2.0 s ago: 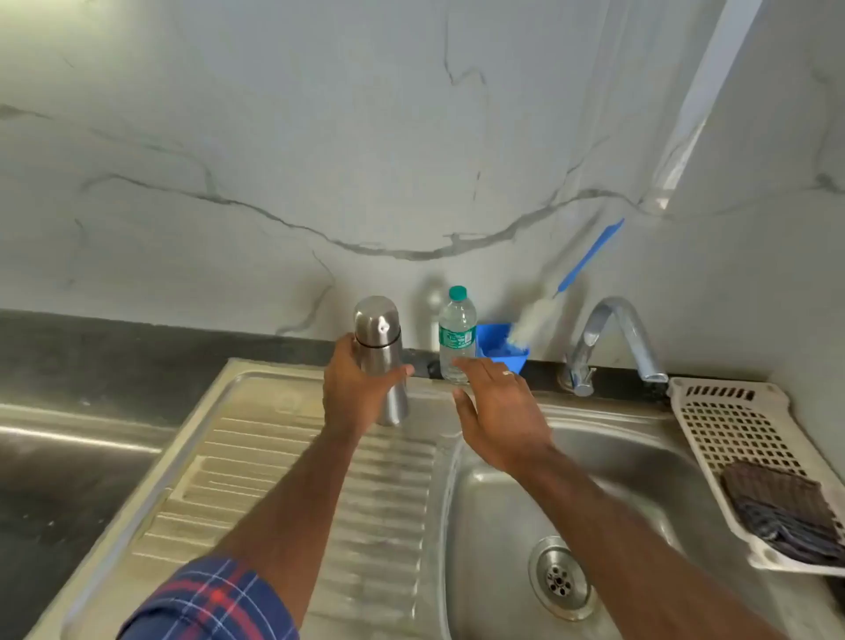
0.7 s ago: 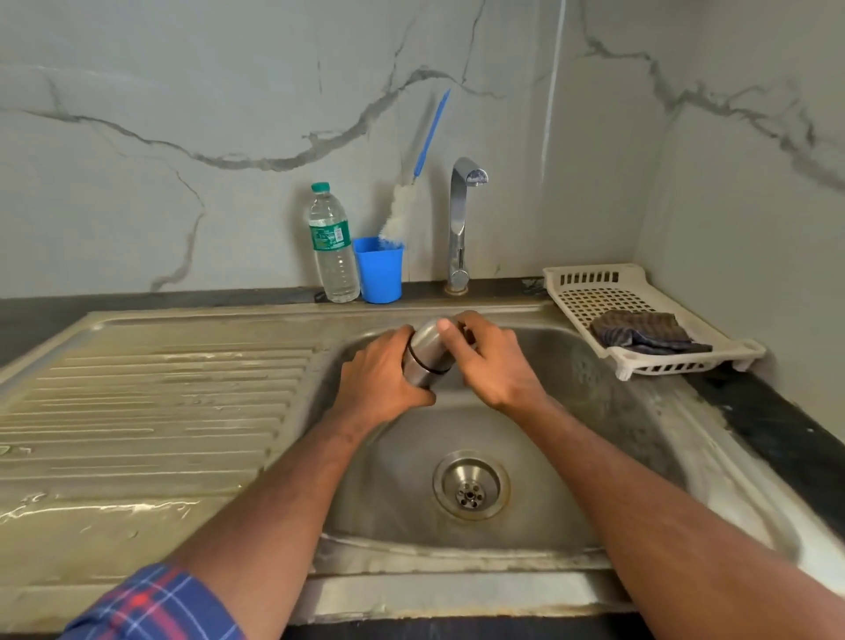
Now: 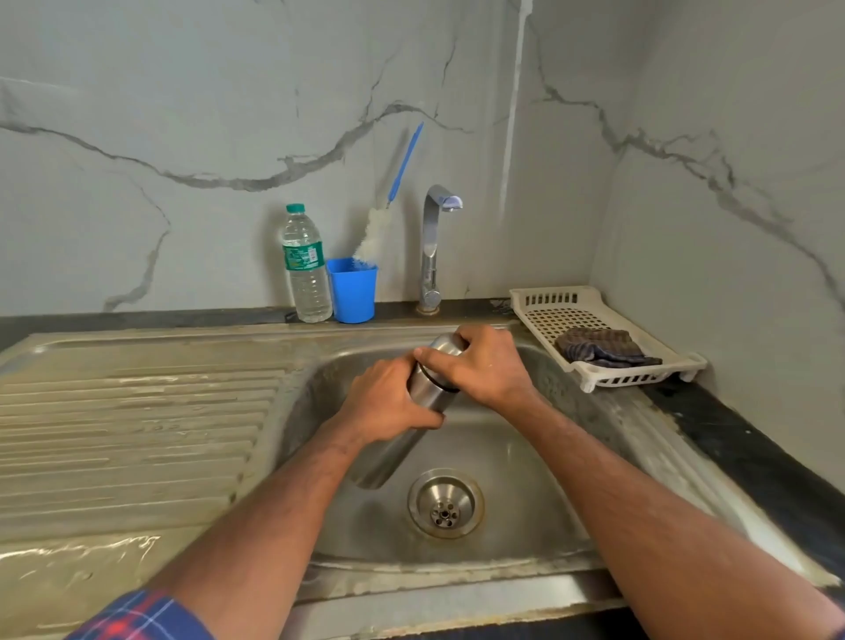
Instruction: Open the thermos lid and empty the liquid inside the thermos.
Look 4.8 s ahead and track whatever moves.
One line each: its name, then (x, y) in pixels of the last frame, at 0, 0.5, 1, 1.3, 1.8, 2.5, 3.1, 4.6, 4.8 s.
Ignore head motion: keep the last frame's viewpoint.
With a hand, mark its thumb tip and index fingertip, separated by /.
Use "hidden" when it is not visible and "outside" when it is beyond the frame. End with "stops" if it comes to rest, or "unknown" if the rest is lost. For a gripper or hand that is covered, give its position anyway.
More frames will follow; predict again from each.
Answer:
steel thermos body: (400, 431) (394, 443) (389, 439) (389, 438) (388, 439) (441, 440) (477, 445) (437, 427) (428, 440)
steel thermos cup lid: (442, 360) (447, 373) (436, 368) (436, 365) (438, 367) (550, 344) (687, 395) stops
black thermos stopper: hidden hidden hidden hidden hidden (484, 360) (511, 362) (503, 378) (499, 378)
left hand: (445, 419)/(428, 376) (442, 439)/(432, 387) (437, 432)/(423, 376) (437, 431)/(422, 372) (436, 430)/(422, 370) (491, 433)/(467, 384) (520, 437)/(498, 388) (476, 437)/(463, 387) (476, 448)/(470, 393)
right hand: (418, 348)/(449, 361) (446, 399)/(423, 345) (433, 363)/(444, 322) (451, 378)/(450, 330) (434, 369)/(452, 322) (547, 363)/(554, 325) (682, 408)/(720, 383) (484, 353)/(497, 389) (477, 358)/(500, 389)

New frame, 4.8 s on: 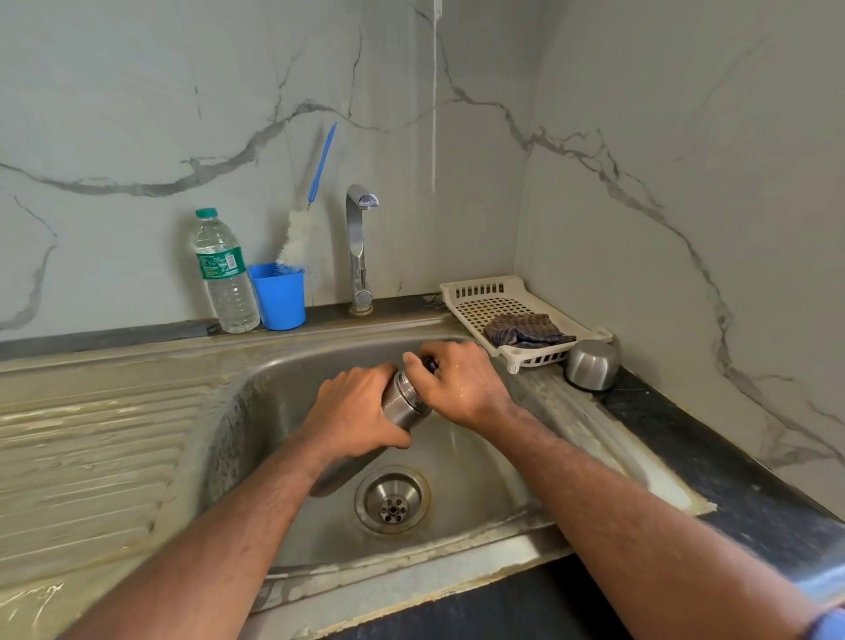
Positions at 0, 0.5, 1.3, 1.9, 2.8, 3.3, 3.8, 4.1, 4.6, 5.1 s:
steel thermos body: (364, 438) (357, 437) (355, 436) (376, 441) (431, 430) (417, 421) (350, 379) (314, 371) (302, 366) (309, 359)
black thermos stopper: (428, 368) (415, 378) (412, 374) (437, 365) (625, 379) stops
left hand: (412, 439)/(403, 387) (408, 438)/(396, 384) (402, 437)/(389, 382) (426, 438)/(411, 384) (482, 435)/(458, 371) (467, 427)/(442, 362) (398, 389)/(373, 335) (358, 378)/(340, 328) (342, 374)/(327, 321) (337, 386)/(336, 328)
right hand: (405, 352)/(430, 379) (404, 369)/(416, 334) (396, 368)/(421, 334) (426, 392)/(437, 341) (617, 401)/(655, 358) (565, 372)/(573, 335) (435, 368)/(432, 368) (422, 399)/(425, 402) stops

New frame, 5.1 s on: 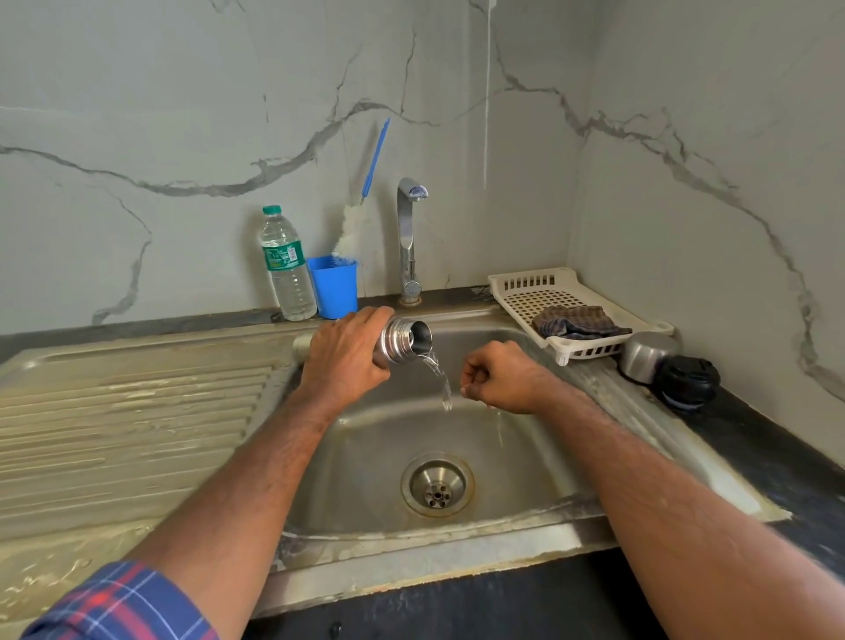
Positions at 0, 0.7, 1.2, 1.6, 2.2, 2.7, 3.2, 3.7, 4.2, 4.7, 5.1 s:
steel thermos body: (360, 344) (328, 334) (319, 338) (320, 340) (324, 349) (338, 357) stops
left hand: (386, 372)/(386, 316) (358, 359)/(359, 310) (350, 367)/(353, 316) (351, 371)/(356, 318) (354, 381)/(363, 328) (369, 392)/(383, 339) (365, 390)/(379, 338) (363, 392)/(377, 338) (362, 392)/(380, 340) (366, 393)/(385, 343) (366, 393)/(386, 343)
right hand: (464, 390)/(466, 391) (465, 394)/(465, 395) (464, 395)/(465, 395) (465, 396)/(464, 396) (496, 397)/(493, 398) (557, 417)/(547, 422) (552, 415)/(544, 420) (547, 410)/(538, 416) stops

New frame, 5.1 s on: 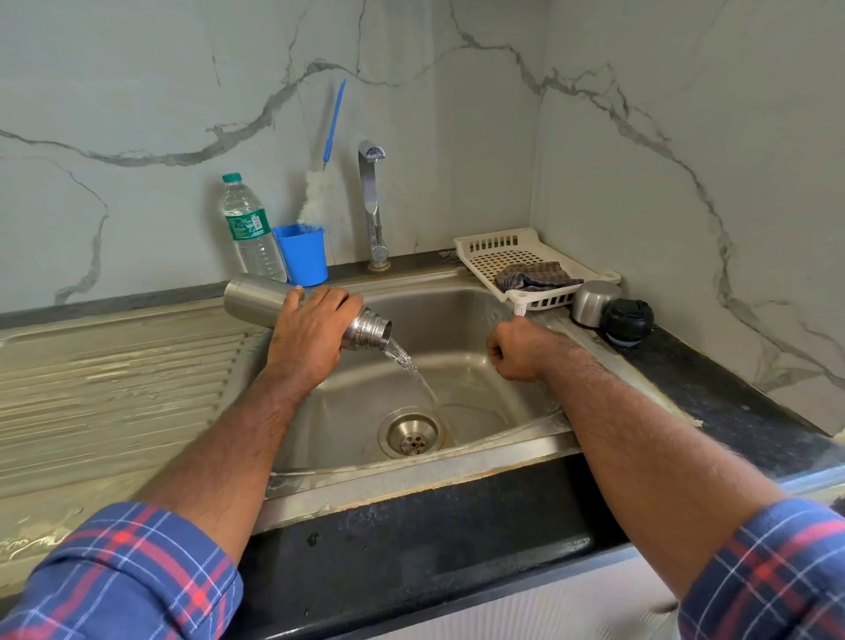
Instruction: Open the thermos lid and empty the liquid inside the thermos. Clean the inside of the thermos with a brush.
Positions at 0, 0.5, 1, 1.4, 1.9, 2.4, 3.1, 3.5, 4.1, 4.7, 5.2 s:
steel thermos body: (306, 314) (306, 311) (308, 309) (326, 309) (326, 309) (290, 313) (175, 254) (138, 254) (154, 262) (150, 256) (142, 253)
blue and white bottle brush: (322, 170) (322, 170) (322, 170) (322, 170) (322, 170) (322, 170) (317, 170) (323, 174) (324, 127) (331, 108) (332, 116)
left hand: (338, 352)/(355, 304) (335, 354)/(355, 306) (335, 353)/(358, 308) (344, 353)/(372, 321) (343, 354)/(373, 320) (338, 335)/(325, 280) (233, 264)/(208, 216) (205, 266)/(181, 219) (212, 276)/(196, 228) (215, 270)/(197, 216) (210, 266)/(193, 213)
right hand: (506, 360)/(499, 363) (506, 359)/(498, 364) (504, 360)/(496, 362) (502, 358)/(494, 359) (501, 360)/(494, 359) (464, 346)/(461, 351) (339, 116)/(325, 117) (335, 120)/(325, 121) (347, 76)/(346, 87) (362, 54)/(356, 60) (364, 63)/(357, 68)

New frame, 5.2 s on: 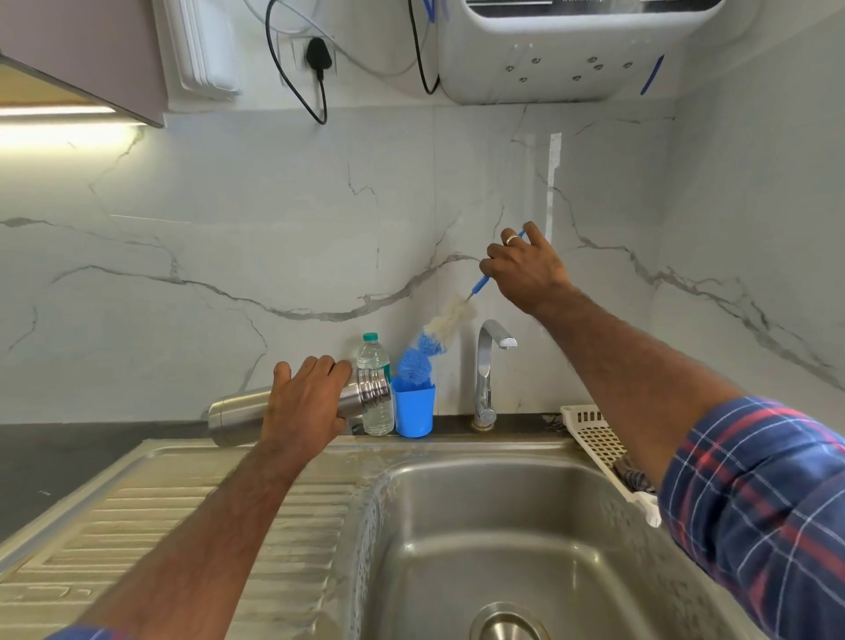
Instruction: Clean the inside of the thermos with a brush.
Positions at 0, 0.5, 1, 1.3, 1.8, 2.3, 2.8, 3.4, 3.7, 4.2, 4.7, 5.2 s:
steel thermos body: (298, 408) (314, 418) (265, 458) (278, 460) (363, 459) (359, 467) (352, 474) (390, 468) (368, 458) (401, 462) (389, 451) (371, 451)
blue and white bottle brush: (466, 300) (546, 311) (521, 429) (522, 458) (521, 466) (506, 483) (498, 474) (470, 486) (493, 468) (482, 468) (500, 471) (500, 466)
left hand: (346, 423)/(345, 376) (361, 441)/(357, 386) (311, 485)/(319, 428) (321, 495)/(335, 437) (403, 506)/(417, 446) (394, 511)/(412, 454) (398, 507)/(404, 448) (421, 505)/(444, 452) (412, 507)/(411, 434) (406, 498)/(412, 439) (392, 483)/(406, 427) (379, 485)/(388, 426)
right hand: (504, 269)/(496, 269) (611, 296)/(601, 302) (590, 440)/(581, 438) (584, 471)/(574, 467) (580, 471)/(567, 468) (549, 492)/(542, 505) (542, 477)/(537, 478) (507, 498)/(505, 511) (535, 481)/(539, 490) (521, 479)/(520, 480) (537, 487)/(533, 481) (547, 478)/(549, 474)

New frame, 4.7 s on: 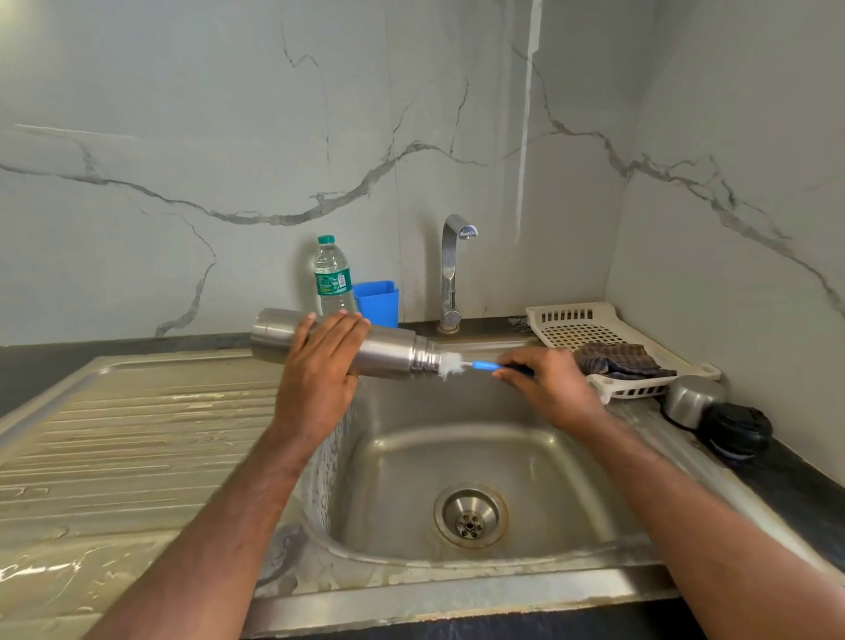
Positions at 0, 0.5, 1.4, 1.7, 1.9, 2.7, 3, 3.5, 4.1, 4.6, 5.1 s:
steel thermos body: (346, 347) (327, 348) (356, 353) (362, 352) (360, 356) (344, 356) (342, 358) (343, 354) (343, 355) (324, 351) (349, 351)
blue and white bottle brush: (461, 364) (462, 359) (457, 360) (449, 358) (443, 368) (453, 359) (455, 361) (460, 358) (439, 361) (443, 355) (441, 349)
left hand: (352, 378)/(362, 321) (340, 381)/(344, 322) (362, 388)/(364, 327) (367, 386)/(371, 328) (367, 389)/(372, 333) (356, 391)/(360, 333) (357, 392)/(360, 335) (357, 387)/(359, 330) (356, 388)/(357, 332) (343, 384)/(338, 328) (360, 383)/(362, 326)
right hand: (495, 373)/(491, 368) (504, 365)/(507, 361) (490, 365)/(499, 372) (477, 362)/(488, 372) (467, 373)/(477, 384) (491, 366)/(497, 356) (492, 364)/(494, 357) (503, 358)/(502, 355) (492, 369)/(493, 370) (527, 369)/(520, 366) (521, 375)/(507, 360)

